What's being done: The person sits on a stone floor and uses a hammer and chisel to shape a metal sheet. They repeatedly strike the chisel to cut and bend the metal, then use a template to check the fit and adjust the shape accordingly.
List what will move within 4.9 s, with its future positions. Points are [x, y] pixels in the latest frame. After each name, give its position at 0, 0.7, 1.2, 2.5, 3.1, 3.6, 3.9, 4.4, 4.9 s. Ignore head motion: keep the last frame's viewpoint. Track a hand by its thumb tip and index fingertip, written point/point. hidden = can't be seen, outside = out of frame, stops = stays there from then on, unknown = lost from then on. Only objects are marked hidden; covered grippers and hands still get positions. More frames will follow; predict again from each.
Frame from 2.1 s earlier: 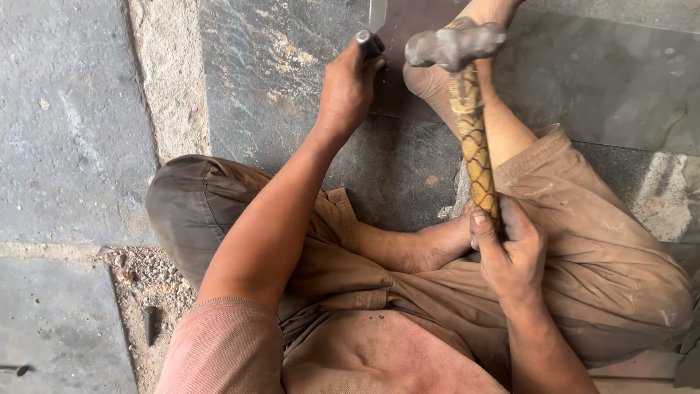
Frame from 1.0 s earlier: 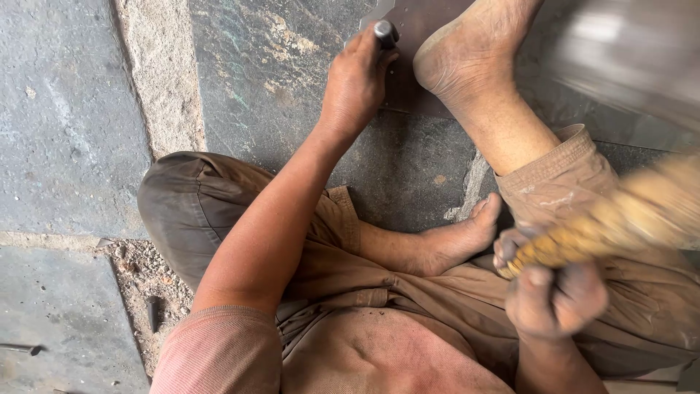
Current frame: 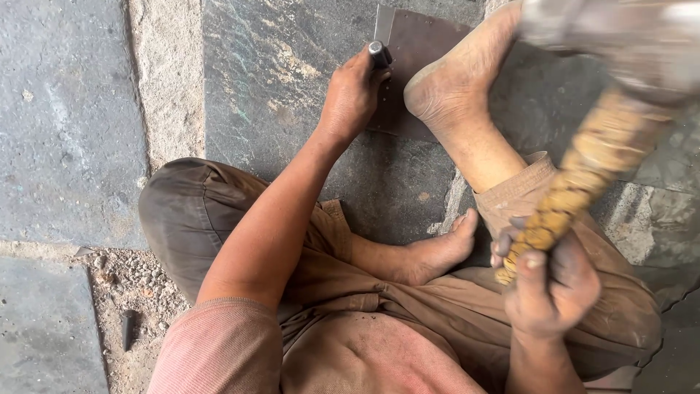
ball-peen hammer with yellow patterned handle: [596, 153] [592, 159] [501, 114] [654, 198] [463, 119] [560, 117] [565, 127] [462, 112] [569, 125]
short steel chisel punch: [380, 56] [387, 66] [372, 41] [385, 46] [381, 41] [380, 37] [389, 44] [384, 16] [383, 21]
left hand: [383, 70]/[382, 56] [384, 76]/[384, 55] [382, 55]/[377, 43] [386, 60]/[386, 39] [386, 50]/[387, 38] [387, 49]/[383, 41] [392, 53]/[388, 43] [391, 29]/[385, 21] [390, 34]/[385, 24]
right hand: [533, 252]/[520, 230] [520, 229]/[515, 215] [495, 205]/[486, 208] [542, 256]/[541, 217] [476, 189]/[482, 183] [521, 211]/[510, 190] [506, 204]/[504, 184] [468, 190]/[466, 198] [515, 212]/[504, 187]

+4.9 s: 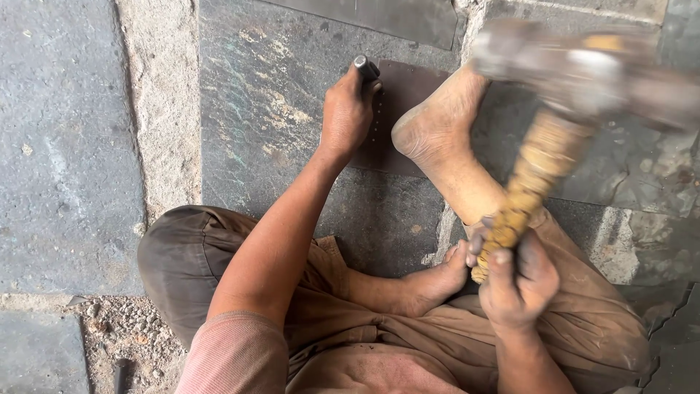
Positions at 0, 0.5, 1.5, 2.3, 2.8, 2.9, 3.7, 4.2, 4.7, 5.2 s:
ball-peen hammer with yellow patterned handle: [541, 164] [442, 143] [697, 231] [422, 276] [405, 292] [407, 295] [423, 299] stops
short steel chisel punch: [366, 70] [385, 75] [387, 41] outside [237, 90] [249, 85] [299, 111] [313, 117] [321, 121] [132, 102]
long grey metal sheet with stepped ends: [520, 137] [520, 137] [520, 137] [520, 137] [520, 137] [520, 137] [520, 137] [527, 149] [559, 163] [491, 186]
small reddish-brown template plate: [396, 104] [396, 104] [396, 104] [396, 104] [396, 104] [396, 104] [409, 110] [504, 168] [532, 138] [518, 168]
left hand: [374, 81]/[369, 73] [375, 87]/[380, 66] [387, 55]/[385, 39] outside [248, 61]/[256, 83] [259, 57]/[267, 82] [318, 115]/[299, 119] [334, 127]/[309, 130] [353, 135]/[336, 124] [173, 112]/[160, 124]
right hand: [499, 248]/[487, 224] [457, 208]/[466, 202] [584, 225]/[568, 196] [426, 323]/[434, 277] [420, 361]/[421, 310] [424, 366]/[423, 318] [361, 185]/[376, 139] [424, 196]/[446, 211] [441, 159]/[461, 164] [400, 159]/[417, 186]

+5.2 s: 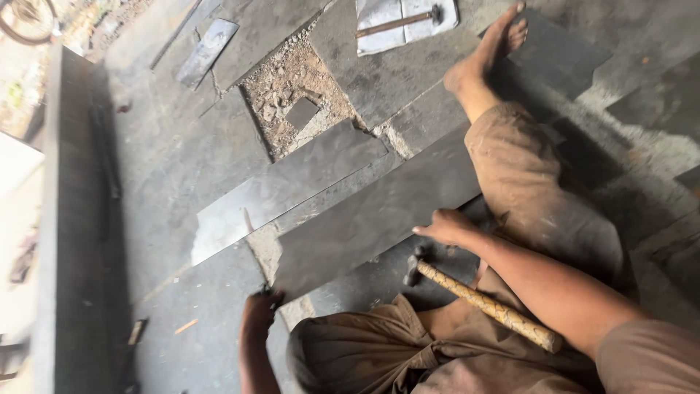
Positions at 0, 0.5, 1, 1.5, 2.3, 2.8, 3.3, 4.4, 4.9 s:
ball-peen hammer with yellow patterned handle: [477, 299] [477, 299] [477, 299] [477, 299] [459, 238] [397, 210] [393, 223] [405, 233] [412, 233]
short steel chisel punch: [267, 293] [239, 349] [278, 301] [298, 254] [324, 247] [339, 253] stops
long grey metal sheet with stepped ends: [421, 199] [355, 223] [350, 191] [400, 168] [389, 174] [385, 173] [387, 175] [395, 171] [396, 175]
small reddish-brown template plate: [481, 175] [491, 197] [502, 220] stops
left hand: [285, 288]/[283, 298] [258, 344]/[257, 350] [297, 295]/[291, 291] [302, 257]/[304, 250] [331, 247]/[327, 246] [349, 245]/[343, 264] stops
right hand: [411, 229]/[441, 236] [378, 230]/[390, 210] [408, 233]/[412, 246] [426, 230]/[432, 234] [415, 270]/[410, 252] [400, 235]/[399, 216] [399, 239]/[393, 215] [409, 245]/[403, 222] [416, 244]/[407, 221]

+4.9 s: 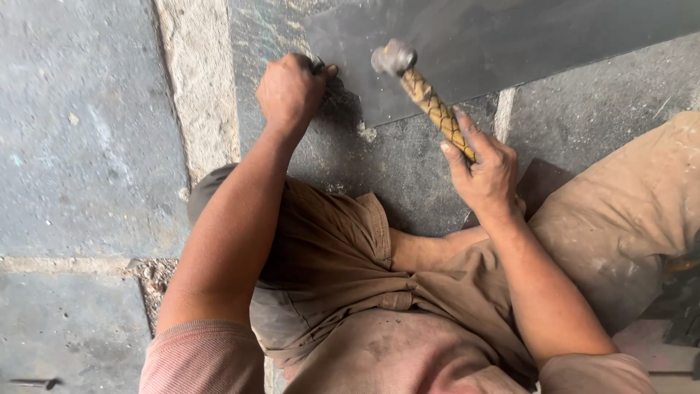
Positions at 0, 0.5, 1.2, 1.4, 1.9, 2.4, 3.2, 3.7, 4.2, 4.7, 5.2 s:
ball-peen hammer with yellow patterned handle: [441, 118] [443, 128] [449, 130] [448, 126] [456, 122] [527, 100] [454, 87] [531, 101] [525, 110] [454, 227] [453, 208]
short steel chisel punch: [316, 67] [314, 65] [282, 49] [309, 35] [343, 40] [352, 53] [369, 43] [355, 41] [375, 50] [316, 54] [333, 82]
left hand: [331, 66]/[310, 82] [328, 66]/[310, 82] [298, 43]/[290, 35] [325, 44]/[309, 28] [354, 42]/[347, 32] [355, 47]/[347, 48] [371, 50]/[365, 27] [365, 49]/[357, 40] [376, 59]/[370, 41] [340, 61]/[322, 65] [348, 86]/[334, 83]
right hand: [442, 141]/[457, 106] [446, 151]/[456, 120] [454, 148]/[468, 119] [455, 149]/[472, 132] [461, 143]/[477, 150] [526, 131]/[504, 138] [463, 113]/[484, 127] [535, 150]/[510, 154] [508, 143]/[501, 144] [451, 239]/[446, 222] [443, 204]/[438, 189]

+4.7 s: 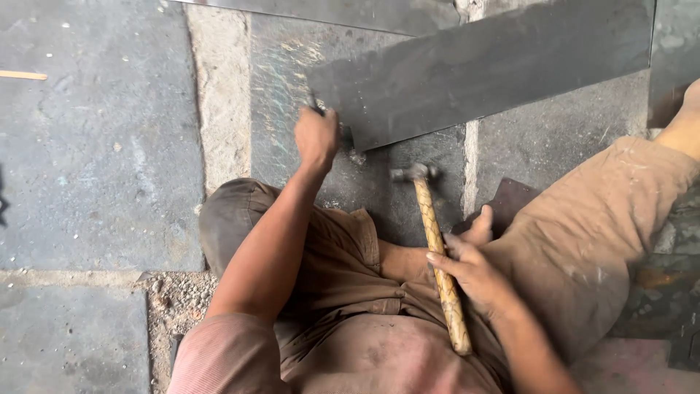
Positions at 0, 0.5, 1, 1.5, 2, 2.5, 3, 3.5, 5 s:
ball-peen hammer with yellow patterned handle: [436, 246] [434, 231] [437, 198] [451, 156] [404, 159] [398, 156] [407, 155] [477, 169] [502, 187]
short steel chisel punch: [315, 105] [328, 125] [353, 167] hidden hidden hidden [365, 169] hidden [354, 106]
long grey metal sheet with stepped ends: [487, 68] [487, 68] [403, 99] [446, 79] [436, 87] [429, 86] [452, 77] [449, 84] [274, 120]
left hand: [334, 110]/[319, 114] [339, 127]/[328, 126] [348, 165]/[344, 170] [363, 182]/[357, 175] [376, 191]/[374, 199] [376, 192]/[373, 202] [371, 177]/[367, 189] [331, 142]/[318, 140] [373, 113]/[364, 116]
right hand: [431, 251]/[428, 241] [423, 224]/[420, 213] [432, 214]/[434, 190] [421, 168]/[432, 160] [412, 177]/[421, 162] [413, 176]/[418, 163] [423, 178]/[429, 162] [494, 193]/[505, 170] [478, 184]/[500, 173]

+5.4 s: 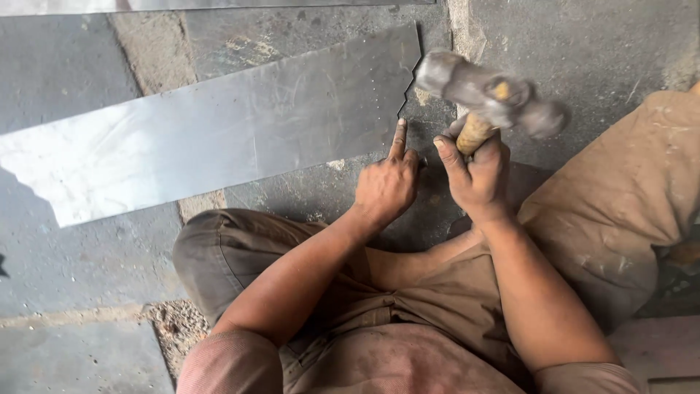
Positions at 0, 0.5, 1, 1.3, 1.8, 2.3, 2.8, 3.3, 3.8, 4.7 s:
ball-peen hammer with yellow patterned handle: [477, 129] [423, 116] [425, 127] [427, 130] [432, 142] [441, 143] [446, 158] [460, 138] [461, 140] [596, 188]
short steel chisel punch: [420, 162] hidden hidden hidden hidden hidden hidden [330, 87] [343, 86] [356, 82]
long grey metal sheet with stepped ends: [219, 134] [235, 135] [234, 134] [234, 134] [233, 133] [229, 134] [225, 134] stops
left hand: [412, 166]/[409, 159] [415, 175]/[403, 169] [413, 175]/[400, 177] [414, 174]/[399, 169] [413, 174]/[400, 172] [410, 174]/[396, 175] [414, 191]/[404, 192] [340, 78]/[341, 85] [352, 90]/[347, 79] [369, 91]/[360, 79]
right hand: [441, 137]/[457, 127] [428, 142]/[432, 98] [437, 156]/[436, 106] [439, 159]/[438, 110] [444, 166]/[437, 120] [449, 167]/[442, 122] [453, 175]/[441, 137] [467, 163]/[467, 120] [467, 167]/[475, 129] [592, 214]/[586, 154]

